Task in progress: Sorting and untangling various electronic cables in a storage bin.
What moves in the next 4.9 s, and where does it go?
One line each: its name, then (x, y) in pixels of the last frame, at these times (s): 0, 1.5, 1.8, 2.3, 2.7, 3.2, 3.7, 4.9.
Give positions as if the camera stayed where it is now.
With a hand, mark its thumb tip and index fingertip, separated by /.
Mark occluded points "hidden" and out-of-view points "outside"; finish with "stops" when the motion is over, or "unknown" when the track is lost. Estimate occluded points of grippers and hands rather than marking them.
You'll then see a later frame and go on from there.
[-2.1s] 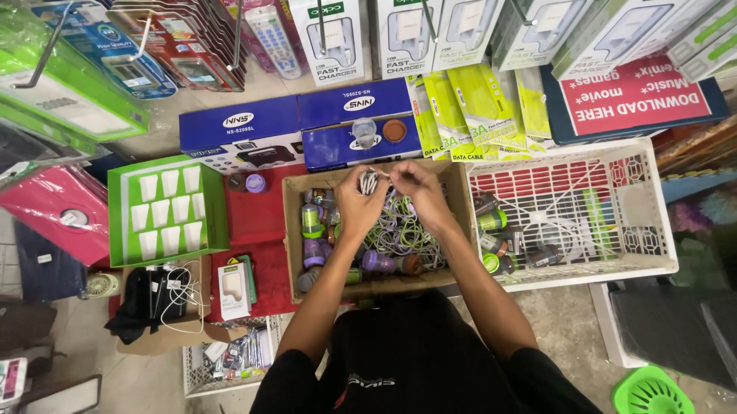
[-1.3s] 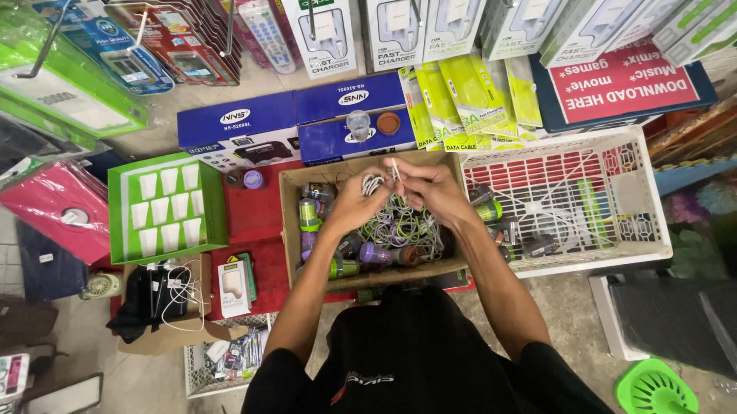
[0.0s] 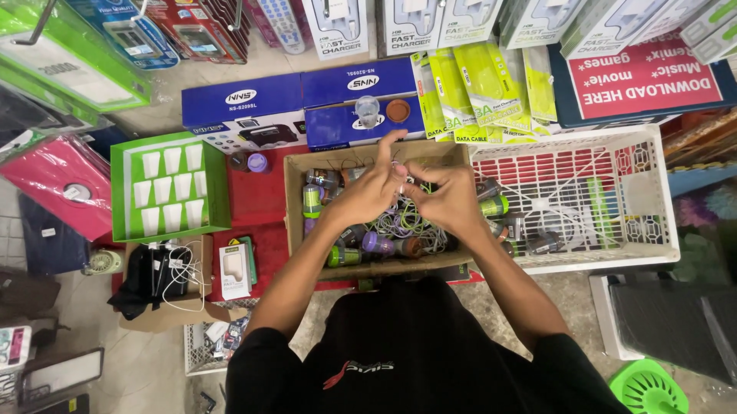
white coiled cable: (398, 173) (389, 136) (372, 123) (375, 129) (360, 83) (365, 88) (371, 110) hidden
small clear plastic container: (367, 112) (367, 112) (367, 112) (367, 112) (363, 107) (367, 106) (373, 123) (483, 185)
orange-brown round lid: (397, 110) (397, 110) (397, 110) (397, 110) (396, 110) (394, 109) (396, 123) (478, 185)
left hand: (403, 163)/(404, 134) (370, 130)/(375, 122) (356, 120)/(361, 114) (362, 130)/(368, 121) (383, 110)/(351, 66) (376, 95)/(366, 64) (390, 128)/(370, 80) (519, 190)/(522, 167)
right hand: (404, 188)/(404, 163) (391, 155)/(396, 128) (401, 142)/(392, 120) (383, 130)/(379, 109) (368, 86)/(365, 66) (392, 107)/(390, 80) (399, 106)/(385, 99) (519, 181)/(506, 171)

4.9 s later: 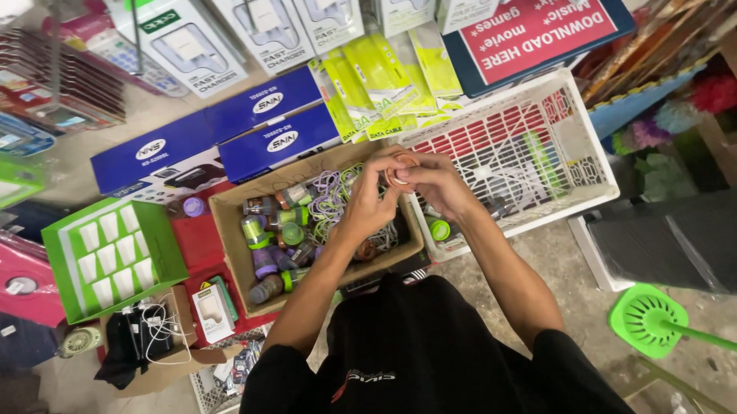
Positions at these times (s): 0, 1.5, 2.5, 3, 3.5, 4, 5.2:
orange-brown round lid: (398, 176) (443, 196) stops
small clear plastic container: hidden hidden (264, 217) (278, 208) (263, 191) (248, 175) (233, 144)
green round lid: hidden hidden (256, 202) (280, 197) (265, 196) (253, 185) (268, 132)
left hand: (408, 182)/(397, 162) (351, 198)/(354, 186) (239, 211)/(258, 199) (291, 223)/(270, 171) (272, 205)/(255, 158) (257, 194)/(236, 146) (260, 185)/(253, 173)
right hand: (405, 173)/(395, 165) (374, 189)/(370, 179) (262, 224)/(267, 209) (263, 208)/(272, 180) (248, 217)/(256, 185) (239, 204)/(247, 173) (269, 163)/(263, 152)

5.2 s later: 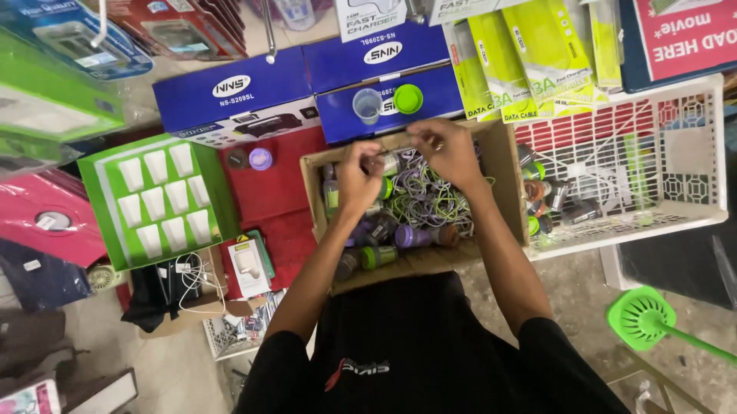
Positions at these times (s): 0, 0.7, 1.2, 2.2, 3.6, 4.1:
lime green cable: hidden (387, 198) (390, 154) (490, 175) (492, 99) (479, 118)
left hand: (380, 159)/(377, 145) (383, 201)/(385, 193) (407, 175)/(414, 173) (486, 187)/(476, 171) (472, 132)/(461, 110) (475, 137)/(482, 106)
right hand: (412, 140)/(409, 127) (420, 188)/(418, 180) (428, 177)/(432, 138) (527, 152)/(526, 148) (523, 135)/(529, 122) (502, 151)/(505, 137)

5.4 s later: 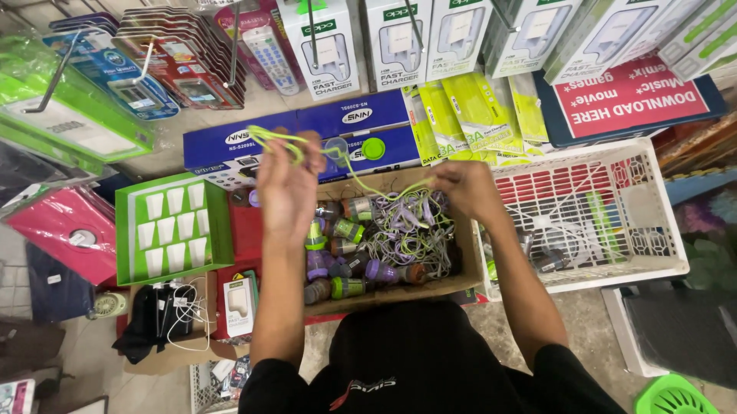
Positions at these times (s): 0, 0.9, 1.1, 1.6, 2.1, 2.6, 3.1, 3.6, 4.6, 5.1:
lime green cable: (294, 147) (298, 156) (296, 161) (371, 150) (357, 146) (374, 156) (392, 159) (324, 142) (362, 158) (300, 143)
left hand: (273, 140)/(291, 137) (279, 146)/(289, 146) (278, 150)/(292, 152) (360, 159)/(369, 161) (365, 150)/(374, 154) (373, 161)/(379, 161) (391, 163)/(406, 155) (324, 139)/(337, 131) (353, 147)/(377, 146) (292, 133)/(300, 128)
right hand: (431, 184)/(428, 177) (398, 247)/(382, 231) (389, 224)/(375, 187) (437, 181)/(427, 157) (377, 216)/(375, 169) (400, 192)/(401, 182) (413, 171)/(434, 131) (374, 215)/(367, 210) (406, 186)/(427, 156) (401, 235)/(390, 222)

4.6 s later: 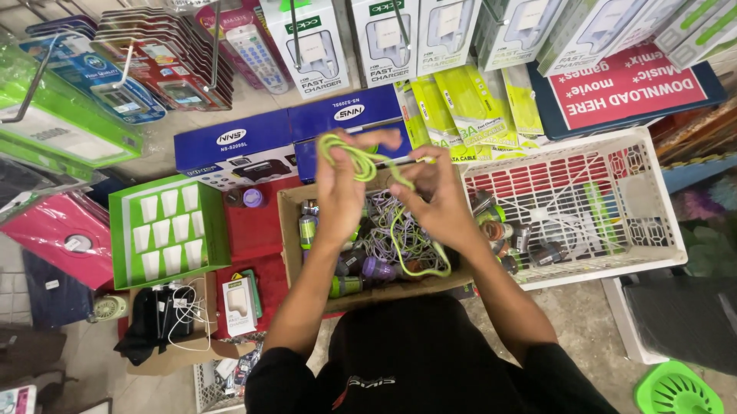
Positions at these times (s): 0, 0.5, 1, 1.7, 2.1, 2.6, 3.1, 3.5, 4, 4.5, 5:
lime green cable: (351, 158) (288, 144) (404, 187) (318, 149) (400, 181) (373, 164) (363, 156) (379, 173) (392, 175) (403, 176) (399, 179)
left hand: (341, 146)/(366, 144) (279, 134)/(287, 129) (398, 185)/(418, 190) (326, 140)/(332, 137) (383, 172)/(397, 177) (382, 158)/(391, 151) (362, 147)/(367, 139) (362, 152)/(381, 156) (365, 166)/(397, 132) (407, 187)/(407, 157) (384, 184)/(385, 169)
right hand: (398, 184)/(418, 153) (395, 233)/(383, 220) (445, 146)/(442, 140) (403, 241)/(389, 244) (428, 181)/(428, 178) (411, 179)/(416, 164) (380, 222)/(375, 201) (380, 215)/(372, 198) (388, 196)/(399, 147) (409, 178)/(416, 158) (400, 185)/(395, 153)

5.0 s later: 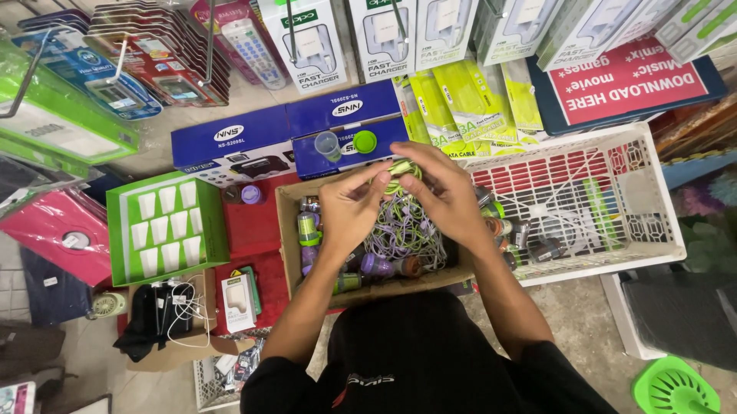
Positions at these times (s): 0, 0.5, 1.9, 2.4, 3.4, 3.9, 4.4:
small clear plastic container: (328, 146) (328, 146) (326, 138) (326, 136) (343, 168) (343, 166) (343, 137)
green round lid: (365, 141) (365, 141) hidden (360, 131) (394, 149) (367, 160) (388, 127)
lime green cable: (402, 170) (402, 177) (326, 129) (326, 134) (344, 167) (345, 165) (357, 131)
left hand: (386, 175)/(388, 160) (404, 194)/(397, 158) (343, 148)/(307, 113) (334, 142)/(328, 115) (353, 181)/(324, 142) (356, 175)/(325, 128) (352, 155)/(340, 118)
right hand: (402, 176)/(398, 143) (402, 178)/(401, 162) (335, 135)/(320, 132) (355, 155)/(347, 126) (380, 159)/(378, 140) (352, 165)/(352, 148) (369, 125)/(366, 119)

